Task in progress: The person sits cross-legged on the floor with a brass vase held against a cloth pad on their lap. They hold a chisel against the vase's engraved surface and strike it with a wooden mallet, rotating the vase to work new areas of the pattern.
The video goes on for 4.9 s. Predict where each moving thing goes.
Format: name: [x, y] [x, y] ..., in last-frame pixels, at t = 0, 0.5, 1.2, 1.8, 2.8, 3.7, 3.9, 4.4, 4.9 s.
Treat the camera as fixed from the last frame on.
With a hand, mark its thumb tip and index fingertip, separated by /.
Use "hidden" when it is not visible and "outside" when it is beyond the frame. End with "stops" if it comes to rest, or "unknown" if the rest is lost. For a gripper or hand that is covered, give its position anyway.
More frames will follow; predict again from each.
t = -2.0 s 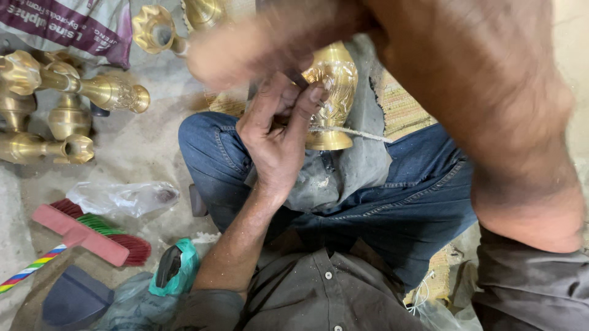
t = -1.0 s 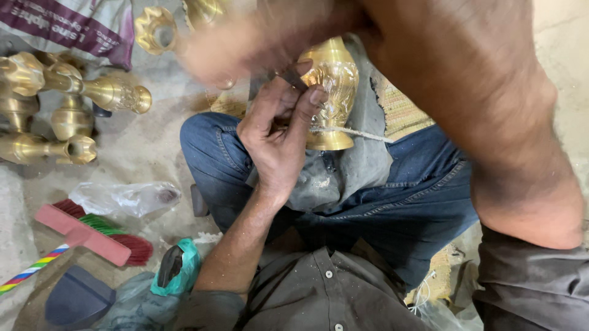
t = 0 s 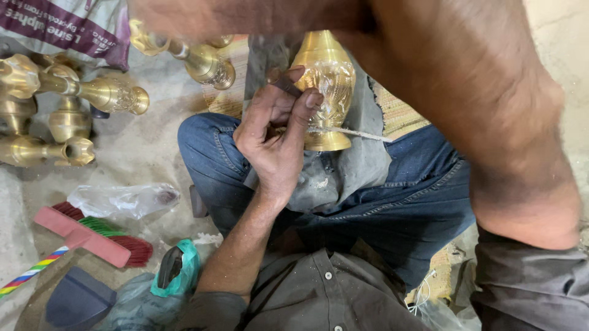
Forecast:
metal chisel: [291, 87] [290, 87] [294, 87] [291, 85] hidden hidden [260, 55] [335, 30] [342, 15]
wooden mallet: [285, 13] [291, 23] [299, 37] outside [401, 12] [403, 26] outside outside outside
left hand: [310, 95]/[293, 78] [308, 95]/[292, 75] [310, 94]/[294, 83] [310, 93]/[294, 70] [341, 107]/[338, 72] [328, 97]/[316, 78] [285, 68]/[272, 46] [343, 52]/[336, 10] [348, 49]/[340, 12]

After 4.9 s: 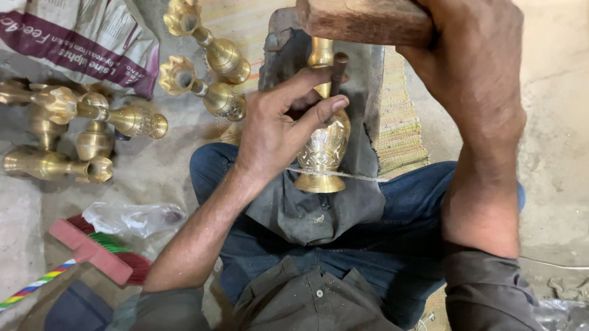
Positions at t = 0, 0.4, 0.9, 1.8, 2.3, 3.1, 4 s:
metal chisel: [336, 83] [338, 87] [339, 85] [331, 90] [331, 90] [326, 73] [328, 74]
wooden mallet: [391, 22] [401, 42] [395, 28] [395, 34] [414, 34] [379, 9] [407, 17]
left hand: [340, 109]/[335, 80] [343, 110]/[338, 78] [342, 108]/[338, 73] [333, 110]/[335, 76] [334, 111]/[338, 78] [333, 88]/[332, 61] [336, 86]/[335, 62]
right hand: [409, 45]/[423, 12] [406, 46]/[428, 56] [396, 52]/[417, 52] [398, 42]/[425, 28] [389, 57]/[410, 45] [391, 29]/[411, 9] [383, 43]/[404, 39]

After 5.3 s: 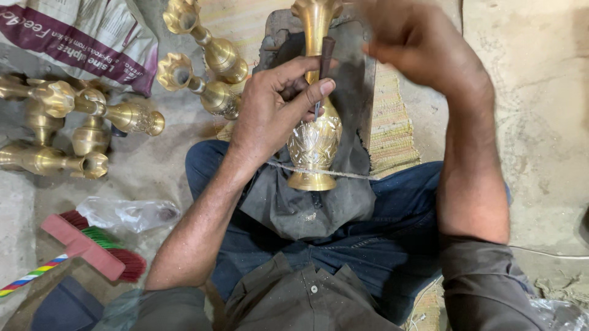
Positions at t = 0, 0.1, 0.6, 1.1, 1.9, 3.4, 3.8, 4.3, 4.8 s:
wooden mallet: [387, 18] [370, 17] [394, 29] [366, 29] [391, 22] [381, 15] [412, 18] [397, 29] [366, 36]
right hand: [369, 49]/[391, 35] [367, 44]/[397, 38] [363, 51]/[390, 50] [371, 46]/[382, 27] [370, 51]/[386, 48] [384, 38]/[408, 16] [380, 27]/[397, 33] [369, 50]/[384, 50] [370, 49]/[381, 35]

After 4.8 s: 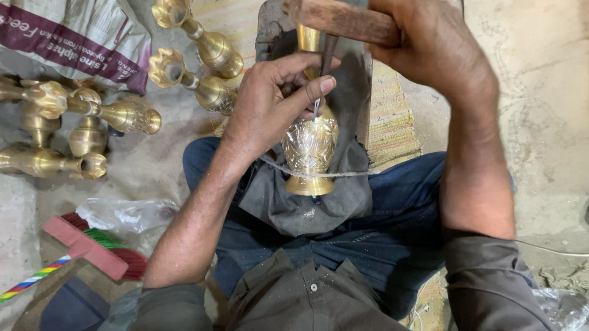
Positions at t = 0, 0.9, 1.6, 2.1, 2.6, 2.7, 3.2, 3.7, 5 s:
engraved brass vase: [312, 124] [312, 124] [312, 124] [312, 124] [304, 122] [304, 119] [318, 140] stops
metal chisel: [324, 72] [309, 77] [309, 79] [300, 72] [264, 73] [263, 73] [300, 80] [306, 88] [313, 91]
wooden mallet: [364, 25] [375, 13] [360, 27] [353, 29] [330, 88] [326, 85] [367, 27] [361, 34] [402, 35]
left hand: [331, 85]/[333, 59] [314, 90]/[317, 66] [314, 90]/[320, 63] [300, 76]/[304, 52] [264, 77]/[267, 58] [265, 77]/[269, 62] [307, 95]/[309, 71] [314, 105]/[319, 80] [318, 107]/[323, 82]
right hand: [368, 39]/[380, 23] [359, 43]/[378, 35] [365, 47]/[382, 36] [342, 77]/[350, 55] [326, 139]/[309, 89] [321, 139]/[308, 82] [355, 67]/[374, 23] [372, 51]/[380, 24] [378, 61]/[396, 53]

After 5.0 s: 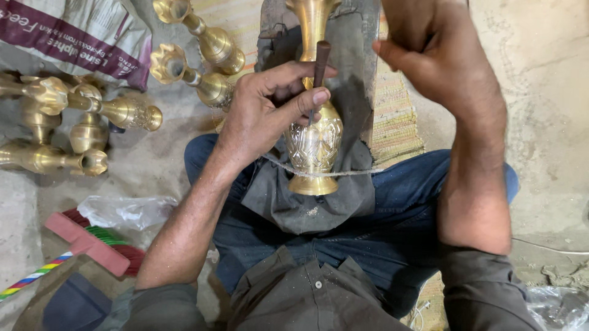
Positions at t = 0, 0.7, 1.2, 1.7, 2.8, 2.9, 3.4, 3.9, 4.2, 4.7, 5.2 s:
engraved brass vase: [317, 124] [317, 124] [317, 124] [317, 124] [315, 121] [311, 118] [294, 134] stops
metal chisel: [318, 81] [359, 79] [359, 80] [361, 79] [266, 66] [270, 62] [304, 127] [314, 123] [313, 123] [313, 130] [315, 128]
wooden mallet: [410, 23] [400, 47] [407, 54] [436, 47] [341, 93] [341, 85] [366, 74] [361, 81] [439, 74] [369, 97] [369, 91]
left hand: [323, 97]/[328, 72] [362, 99]/[354, 79] [360, 101]/[353, 79] [362, 101]/[353, 78] [283, 72]/[276, 51] [281, 68]/[275, 48] [315, 141]/[305, 119] [321, 140]/[310, 117] stops
right hand: [384, 51]/[403, 42] [387, 65]/[401, 44] [397, 72]/[424, 74] [397, 63]/[411, 65] [328, 148]/[336, 83] [324, 143]/[340, 75] [345, 108]/[371, 73] [405, 98]/[418, 78] [413, 97]/[420, 90] [397, 97]/[411, 81] [402, 95]/[408, 91]

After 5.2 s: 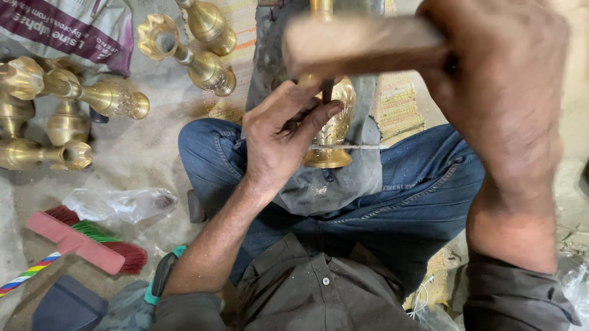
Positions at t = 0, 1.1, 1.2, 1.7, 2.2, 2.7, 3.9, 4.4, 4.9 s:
metal chisel: [327, 94] [329, 92] [328, 94] [328, 91] [323, 84] [327, 86] [354, 109] [349, 112] [358, 124]
wooden mallet: [391, 44] [445, 32] [392, 52] [423, 31] [440, 16] [394, 39] [440, 97] [486, 91] [434, 107]
left hand: [335, 110]/[324, 80] [338, 115]/[331, 80] [337, 114]/[331, 79] [334, 113]/[330, 81] [333, 102]/[324, 71] [336, 105]/[326, 71] [356, 128]/[365, 96] [353, 130]/[358, 101] [353, 141]/[366, 110]
right hand: [426, 48]/[437, 39] [409, 60]/[444, 48] [408, 59]/[445, 46] [413, 58]/[436, 38] [422, 42]/[433, 28] [421, 42]/[443, 33] [451, 85]/[460, 86] [455, 90]/[456, 97] [440, 92]/[456, 98]

